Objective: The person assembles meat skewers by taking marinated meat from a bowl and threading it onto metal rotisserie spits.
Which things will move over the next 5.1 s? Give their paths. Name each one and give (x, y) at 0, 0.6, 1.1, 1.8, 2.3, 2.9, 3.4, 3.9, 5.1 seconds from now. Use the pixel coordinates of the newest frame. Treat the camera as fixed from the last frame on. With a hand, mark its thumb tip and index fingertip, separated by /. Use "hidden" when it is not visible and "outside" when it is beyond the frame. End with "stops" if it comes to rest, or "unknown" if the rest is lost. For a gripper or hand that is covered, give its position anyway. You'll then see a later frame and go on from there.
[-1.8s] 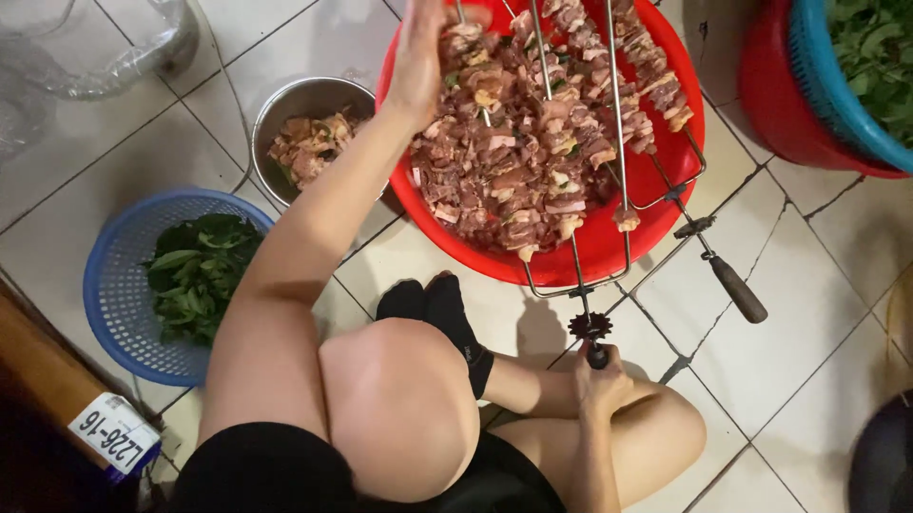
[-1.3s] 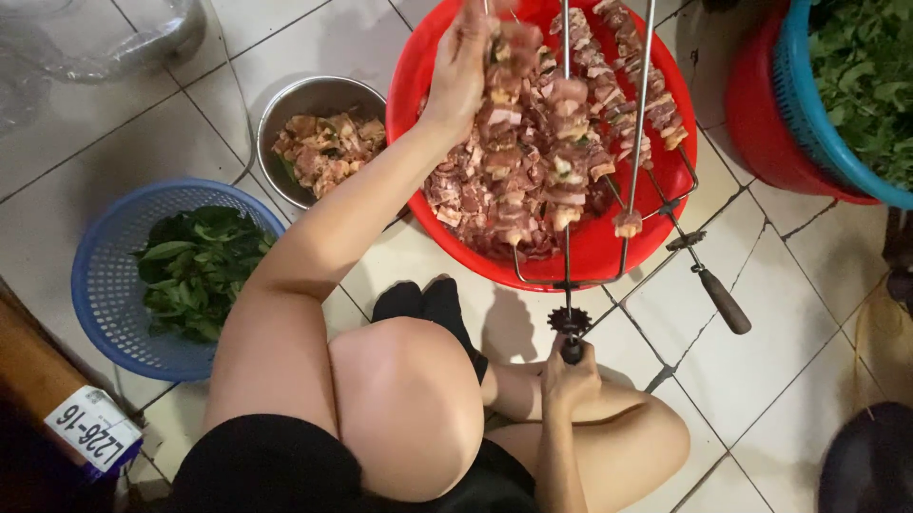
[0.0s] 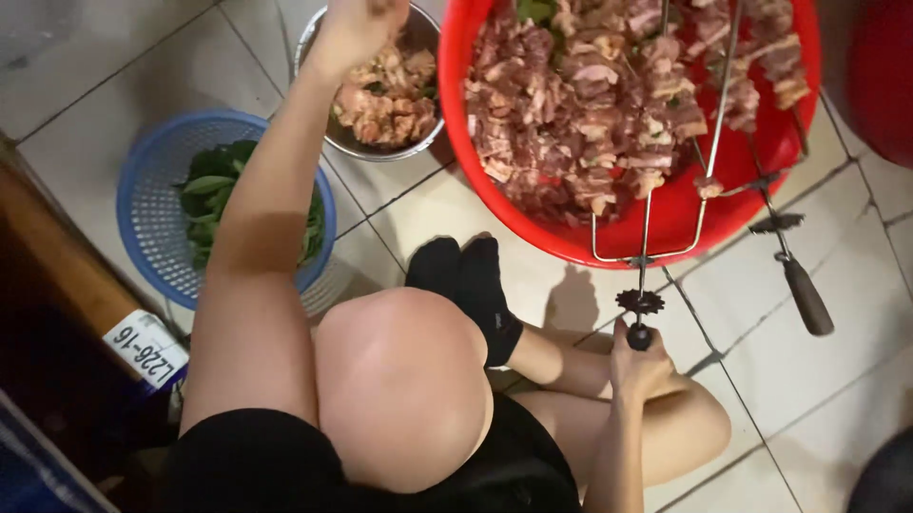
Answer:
left hand: (401, 6)/(391, 17) (391, 89)/(393, 77) (395, 0)/outside (403, 99)/(402, 89) (396, 9)/(398, 12) outside (382, 75)/(388, 61) (356, 38)/(361, 32) (358, 117)/(359, 115)

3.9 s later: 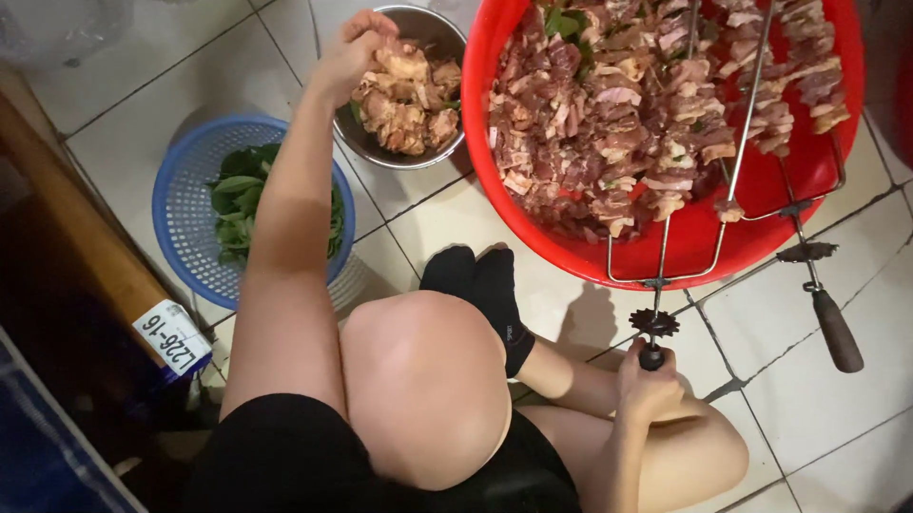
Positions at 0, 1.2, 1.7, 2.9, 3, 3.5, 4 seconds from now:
pale fatty meat piece: hidden hidden hidden (401, 56) (398, 58) outside hidden
left hand: (385, 41)/(389, 36) (383, 118)/(385, 116) (400, 81)/(408, 77) (419, 57)/(423, 43) (420, 59)/(420, 47) outside (463, 47)/(456, 45)

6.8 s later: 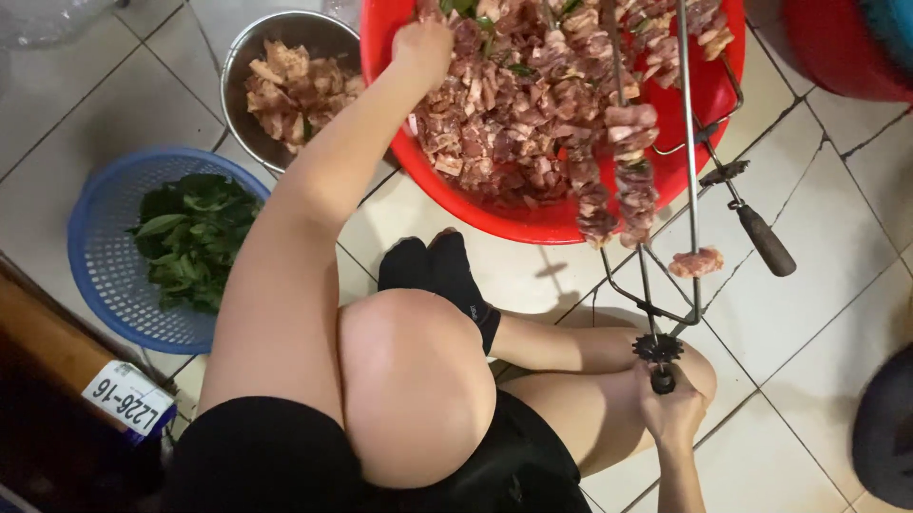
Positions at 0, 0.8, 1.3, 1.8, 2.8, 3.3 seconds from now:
three-pronged rotisserie spit with meat: (631, 143) (588, 119) (585, 125) (587, 116) (585, 101) (596, 98)
pink marinated meat piece: (431, 17) hidden hidden hidden outside outside
right hand: (643, 362)/(656, 366) (644, 349)/(660, 348) (647, 346)/(662, 345) (641, 347)/(656, 343) (636, 335)/(652, 334) (640, 336)/(651, 335)

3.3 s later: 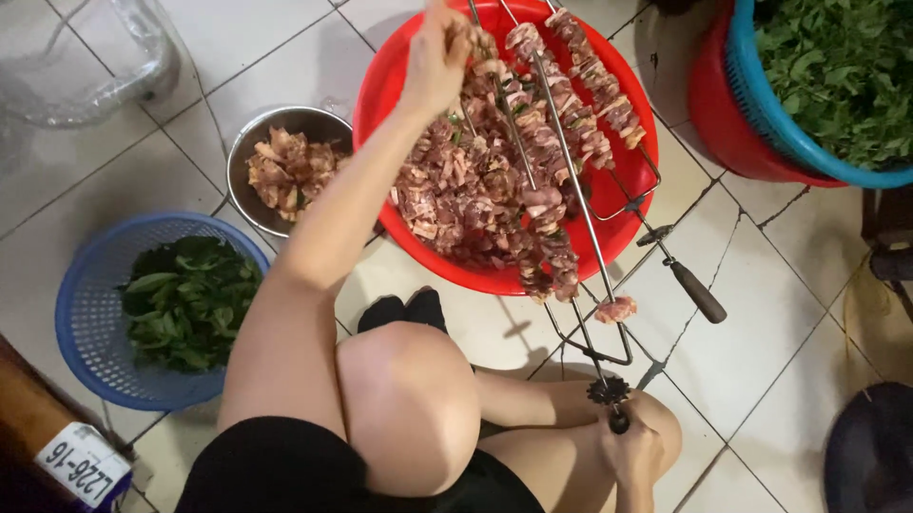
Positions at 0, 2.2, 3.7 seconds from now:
three-pronged rotisserie spit with meat: (542, 211) (553, 234) (546, 224)
left hand: (464, 39)/(470, 23) (436, 98)/(430, 93) (435, 78)/(435, 77)

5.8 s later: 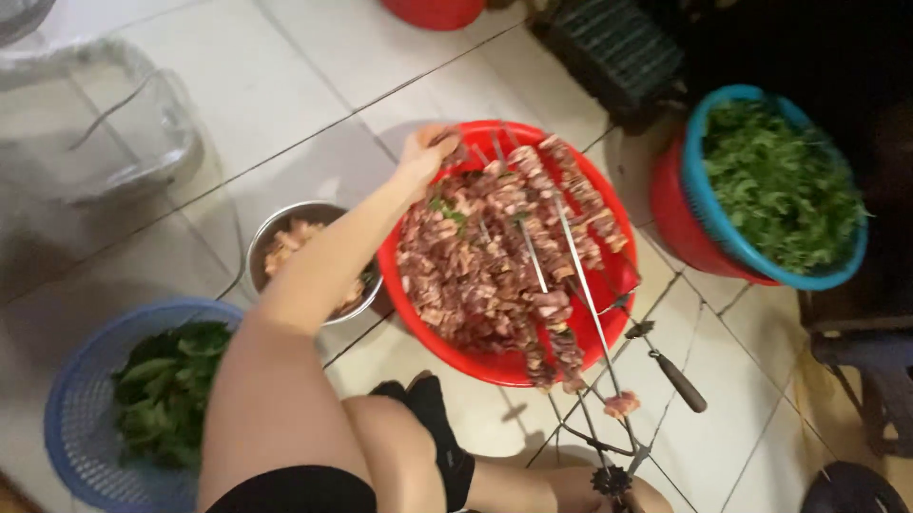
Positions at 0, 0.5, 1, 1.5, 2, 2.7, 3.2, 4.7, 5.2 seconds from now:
three-pronged rotisserie spit with meat: hidden (540, 315) (516, 313) (517, 312) (520, 309) (513, 328) (528, 335) hidden hidden
dark marinated meat piece: (451, 145) (444, 150) (453, 141) (471, 158) (466, 165) hidden hidden hidden hidden
left hand: (455, 148)/(458, 147) (448, 161)/(453, 135) (455, 137)/(464, 132) (471, 153)/(475, 150) (466, 174)/(468, 178) unknown

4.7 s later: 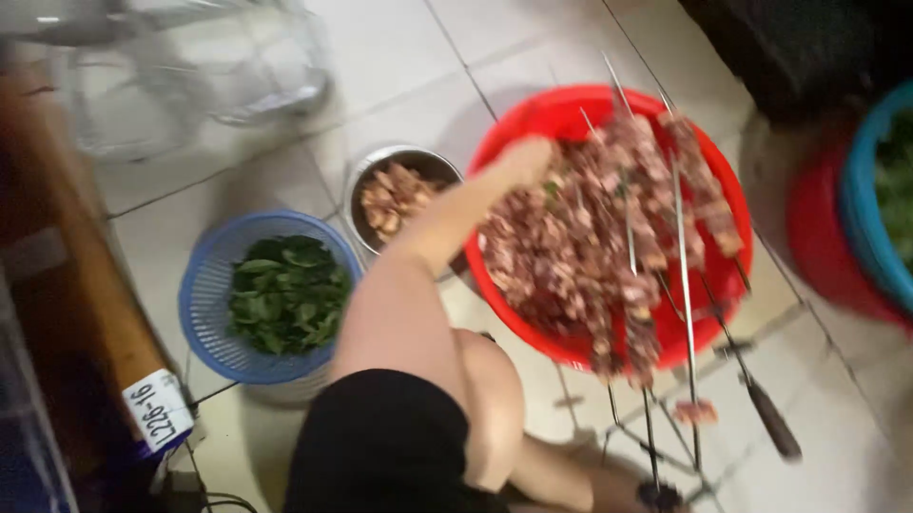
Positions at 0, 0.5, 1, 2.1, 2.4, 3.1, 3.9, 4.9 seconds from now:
three-pronged rotisserie spit with meat: hidden hidden (604, 285) (620, 246) (627, 227) (595, 227) (618, 316) (602, 320)
meat piece with green leaf: hidden (552, 190) (543, 102) (599, 82) (632, 70) (558, 54) hidden hidden
left hand: (546, 184)/(550, 171) (538, 196)/(545, 182) (542, 91)/(545, 88) (597, 77)/(607, 76) (628, 59)/(641, 61) (619, 83)/(639, 92) unknown

